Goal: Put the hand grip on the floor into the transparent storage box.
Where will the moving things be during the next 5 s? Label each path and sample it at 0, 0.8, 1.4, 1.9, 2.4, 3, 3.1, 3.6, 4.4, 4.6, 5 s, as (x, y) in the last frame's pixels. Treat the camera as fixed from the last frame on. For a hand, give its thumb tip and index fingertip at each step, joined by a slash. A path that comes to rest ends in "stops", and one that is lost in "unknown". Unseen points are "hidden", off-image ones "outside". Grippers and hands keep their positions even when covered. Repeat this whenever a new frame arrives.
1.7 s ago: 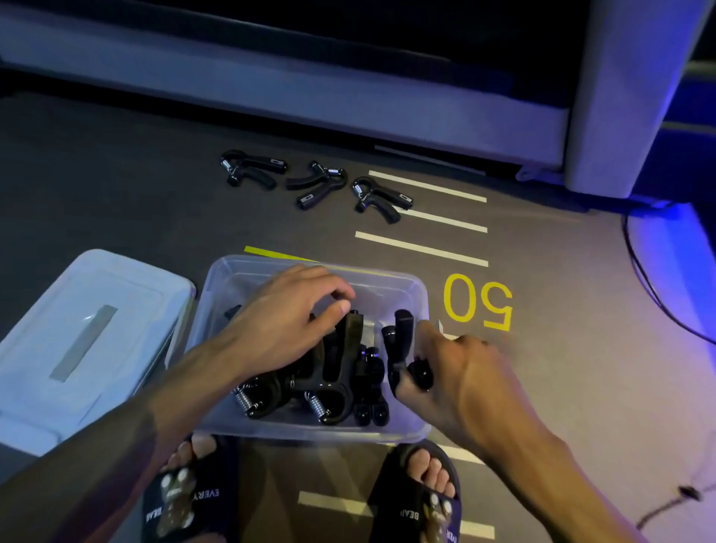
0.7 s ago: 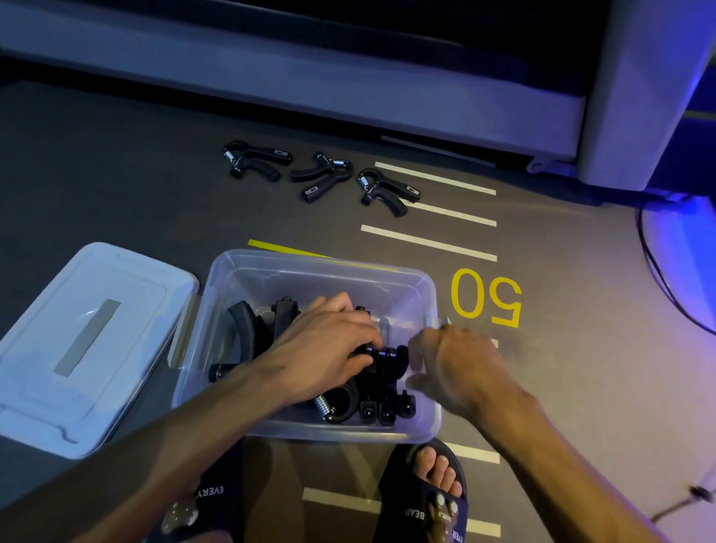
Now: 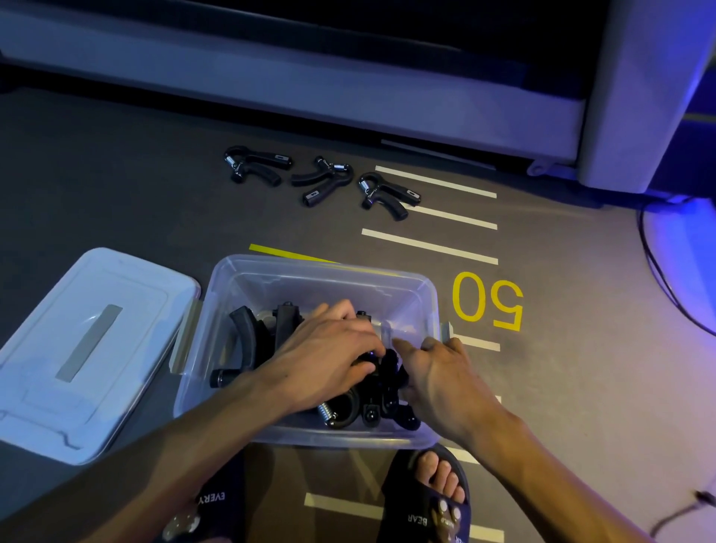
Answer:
left hand: (381, 366)/(388, 351) (395, 380)/(386, 363) (399, 383)/(387, 365) (388, 394)/(378, 372) (399, 388)/(388, 362) (402, 390)/(386, 354) (398, 392)/(384, 353) (390, 389)/(381, 352) (334, 232)/(328, 246) (318, 218)/(313, 235) (319, 220)/(319, 227)
right hand: (399, 383)/(394, 352) (400, 388)/(390, 349) (393, 377)/(396, 362) (396, 377)/(396, 354) (394, 378)/(397, 353) (398, 375)/(395, 345) (398, 376)/(395, 346) (397, 378)/(390, 343) (394, 220)/(391, 216) (389, 209)/(396, 191) (389, 222)/(400, 204)

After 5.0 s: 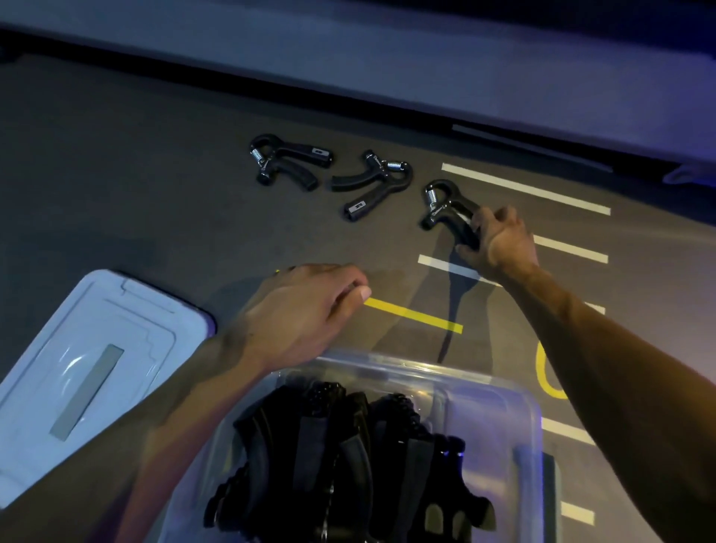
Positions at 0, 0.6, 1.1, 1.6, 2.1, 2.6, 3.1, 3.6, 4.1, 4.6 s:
black hand grip: (453, 212) (409, 263) (303, 364) (273, 368) (294, 375) (291, 383) (297, 380) stops
black hand grip: (375, 183) (375, 183) (375, 183) (375, 183) (375, 183) (375, 183) (375, 183) (375, 183) (376, 193) (398, 240)
left hand: (367, 284)/(365, 287) (322, 325)/(298, 225) (284, 405)/(272, 375) (254, 398)/(247, 356) (272, 397)/(272, 364) (249, 376)/(264, 371) (251, 356)/(269, 352) (278, 277)/(299, 290) (269, 270)/(289, 286) (263, 321)/(286, 318)
right hand: (458, 251)/(475, 226) (448, 234)/(444, 272) (344, 418)/(347, 355) (288, 397)/(305, 363) (290, 399)/(306, 372) (323, 388)/(309, 393) (330, 375)/(301, 377) (366, 231)/(354, 215) (367, 239)/(360, 218) (398, 263)/(400, 243)

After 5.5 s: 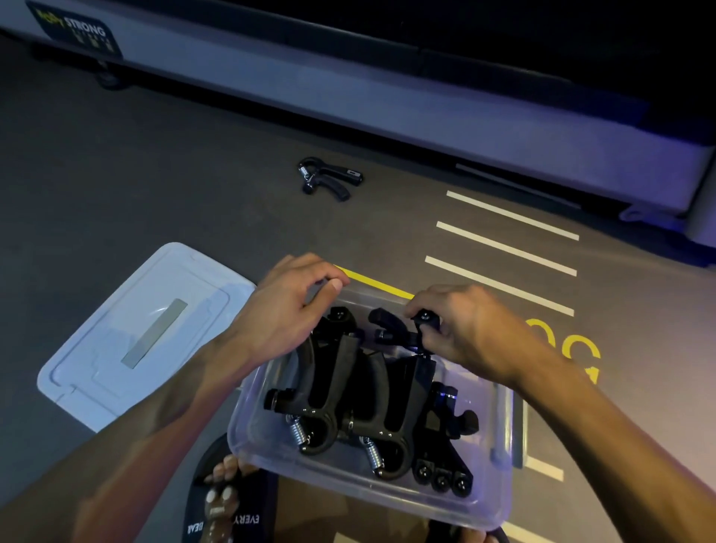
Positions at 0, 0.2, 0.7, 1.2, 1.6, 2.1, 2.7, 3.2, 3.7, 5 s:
black hand grip: (403, 333) (392, 336) stops
black hand grip: (327, 178) (327, 178) (327, 178) (327, 178) (327, 178) (327, 178) (348, 204) (496, 313) (459, 355) (454, 369)
left hand: (338, 279)/(348, 283) (344, 285)/(352, 288) (349, 289)/(357, 292) (343, 282)/(353, 285) (319, 248)/(329, 250) (300, 236)/(308, 239) (297, 228)/(307, 231) (344, 279)/(357, 279) (355, 283)/(368, 284) (355, 288)/(368, 291)
right hand: (427, 328)/(408, 321) (413, 336)/(397, 330) (410, 332)/(392, 328) (416, 313)/(399, 308) (389, 247)/(381, 250) (335, 218)/(326, 193) (359, 187)/(356, 182) (512, 276)/(513, 269) (468, 345)/(475, 338) (472, 384)/(464, 359)

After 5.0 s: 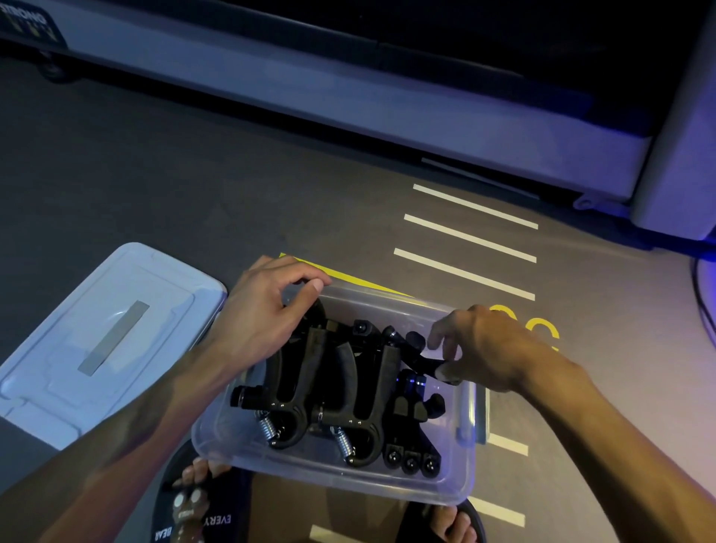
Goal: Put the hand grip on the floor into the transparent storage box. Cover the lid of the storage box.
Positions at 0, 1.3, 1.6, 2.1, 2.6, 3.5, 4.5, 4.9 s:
white box lid with gray handle: (114, 338) (114, 338) (114, 338) (114, 338) (114, 338) (114, 338) (176, 306) (169, 255)
left hand: (318, 279)/(331, 282) (320, 286)/(332, 288) (316, 291)/(329, 295) (321, 292)/(332, 296) (321, 292)/(333, 295) (172, 318)/(178, 303) (88, 351)/(83, 366) (53, 283)/(35, 277)
right hand: (437, 368)/(429, 344) (410, 339)/(404, 330) (414, 348)/(407, 333) (409, 332)/(406, 336) (406, 351)/(409, 336) (265, 297)/(253, 292) (229, 273)/(253, 276) (257, 231)/(267, 245)

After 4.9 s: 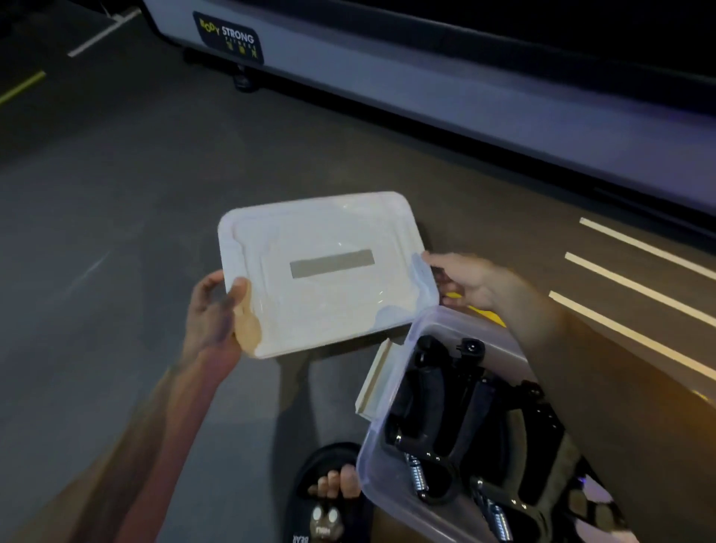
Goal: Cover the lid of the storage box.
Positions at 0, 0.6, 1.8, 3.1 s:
white box lid with gray handle: (331, 266) (556, 443) (531, 455) (557, 317)
transparent storage box: (487, 440) (487, 440) (487, 440) (523, 339)
left hand: (247, 282)/(234, 274) (432, 363)/(412, 340) (435, 406)/(413, 386) (463, 267)/(450, 238)
right hand: (416, 256)/(418, 270) outside (688, 486)/(677, 507) (690, 330)/outside

